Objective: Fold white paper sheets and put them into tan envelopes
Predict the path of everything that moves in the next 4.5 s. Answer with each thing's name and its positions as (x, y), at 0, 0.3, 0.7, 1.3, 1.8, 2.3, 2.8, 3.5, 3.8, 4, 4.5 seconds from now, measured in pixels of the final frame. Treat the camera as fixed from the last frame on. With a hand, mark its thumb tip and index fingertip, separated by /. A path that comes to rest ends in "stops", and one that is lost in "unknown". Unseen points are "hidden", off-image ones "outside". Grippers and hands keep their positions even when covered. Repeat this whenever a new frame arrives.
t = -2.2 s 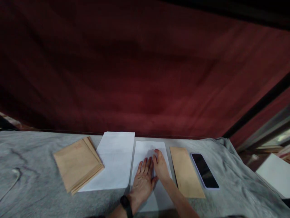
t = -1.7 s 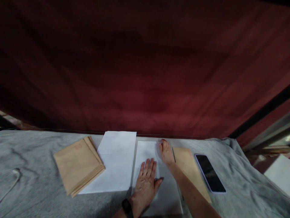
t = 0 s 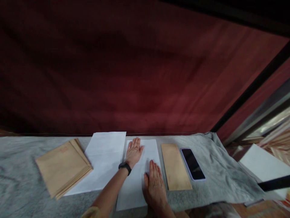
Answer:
left hand: (142, 147)/(140, 140) (142, 164)/(142, 153) (140, 191)/(137, 173) (140, 192)/(136, 174) (146, 210)/(148, 191) (140, 208)/(144, 189) (139, 195)/(139, 178) (137, 178)/(136, 164) (138, 162)/(139, 151) (138, 161)/(136, 151) (140, 152)/(138, 144)
right hand: (146, 177)/(151, 163) (146, 177)/(150, 164) (147, 177)/(151, 164) (149, 203)/(155, 185) (152, 205)/(158, 188) (145, 206)/(148, 187) (146, 196)/(152, 180) (145, 177)/(151, 164) (141, 159)/(143, 151) (144, 160)/(147, 151) (145, 148)/(148, 141)

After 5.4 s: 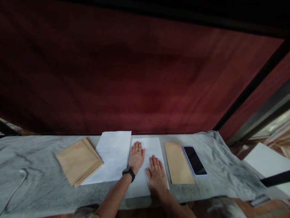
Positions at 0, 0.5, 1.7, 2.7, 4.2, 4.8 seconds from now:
left hand: (144, 151)/(141, 144) (144, 182)/(139, 168) (149, 199)/(146, 181) (155, 175)/(154, 162) (150, 193)/(153, 178) (148, 197)/(149, 177)
right hand: (148, 170)/(151, 159) (152, 172)/(155, 161) (155, 199)/(161, 182) (151, 197)/(155, 181) (148, 173)/(149, 163) (145, 168)/(147, 158)

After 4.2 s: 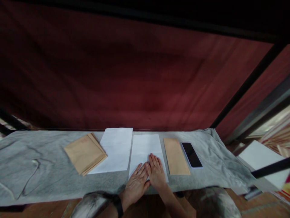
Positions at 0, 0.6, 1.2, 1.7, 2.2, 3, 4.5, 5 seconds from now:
left hand: (150, 182)/(153, 169) (148, 184)/(149, 167) (148, 185)/(149, 168) (144, 187)/(147, 171) (140, 185)/(145, 176) (149, 180)/(148, 165) (145, 168)/(142, 156) (146, 169)/(143, 157)
right hand: (148, 165)/(149, 156) (146, 161)/(148, 151) (152, 162)/(155, 152) (156, 185)/(159, 171) (156, 188)/(160, 173) (150, 182)/(153, 168) (146, 182)/(143, 170) unknown

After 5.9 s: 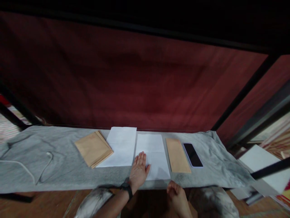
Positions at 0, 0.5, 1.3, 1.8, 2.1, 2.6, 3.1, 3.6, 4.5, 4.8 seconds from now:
left hand: (149, 166)/(146, 155) (149, 166)/(146, 155) (148, 163)/(145, 151) (150, 160)/(148, 150) (152, 160)/(149, 149) (152, 160)/(150, 150) (152, 160)/(150, 150) (145, 161)/(146, 151) (150, 170)/(147, 157) (152, 177)/(153, 165)
right hand: (171, 187)/(167, 193) (171, 187)/(167, 180) (154, 163)/(157, 154) (150, 148)/(152, 142) (153, 143)/(156, 139) (152, 142)/(155, 136) (154, 146)/(154, 140) (148, 170)/(148, 159) (154, 173)/(159, 162) (154, 173)/(159, 161)

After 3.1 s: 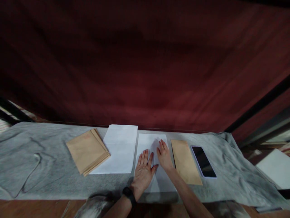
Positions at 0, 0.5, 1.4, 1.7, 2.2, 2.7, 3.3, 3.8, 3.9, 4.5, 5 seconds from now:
creased white paper sheet: (154, 159) (154, 159) (154, 159) (154, 159) (154, 159) (154, 159) (154, 159) (155, 161) (155, 162) (154, 168) (156, 163)
left hand: (155, 166)/(153, 153) (147, 166)/(149, 155) (153, 179)/(149, 163) (155, 189)/(157, 173) (153, 190)/(155, 175) (144, 190)/(153, 181) (142, 191)/(151, 182) (138, 177)/(132, 160) (138, 177)/(133, 167) (139, 168)/(144, 165) (147, 169)/(146, 164)
right hand: (158, 149)/(157, 141) (150, 182)/(150, 167) (157, 183)/(165, 171) (158, 183)/(164, 171) (158, 183)/(164, 170) (158, 183)/(164, 169) (159, 194)/(162, 177) (178, 193)/(166, 178) (179, 193)/(169, 177) (177, 205)/(162, 191) (175, 195)/(163, 182)

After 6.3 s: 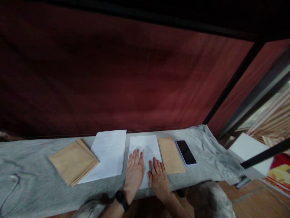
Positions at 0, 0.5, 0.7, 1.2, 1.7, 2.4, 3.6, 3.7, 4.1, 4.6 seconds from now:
left hand: (141, 164)/(144, 153) (143, 165)/(145, 155) (143, 165)/(145, 155) (143, 153)/(143, 146) (142, 150)/(140, 142) (140, 150)/(137, 142) (147, 185)/(145, 169) stops
right hand: (150, 173)/(150, 162) (144, 158)/(144, 150) (145, 153)/(146, 146) (146, 151)/(148, 144) (147, 141)/(150, 135) (145, 158)/(149, 149) (155, 191)/(155, 176) (155, 192)/(155, 176) (151, 190)/(151, 175) (150, 180)/(150, 168)

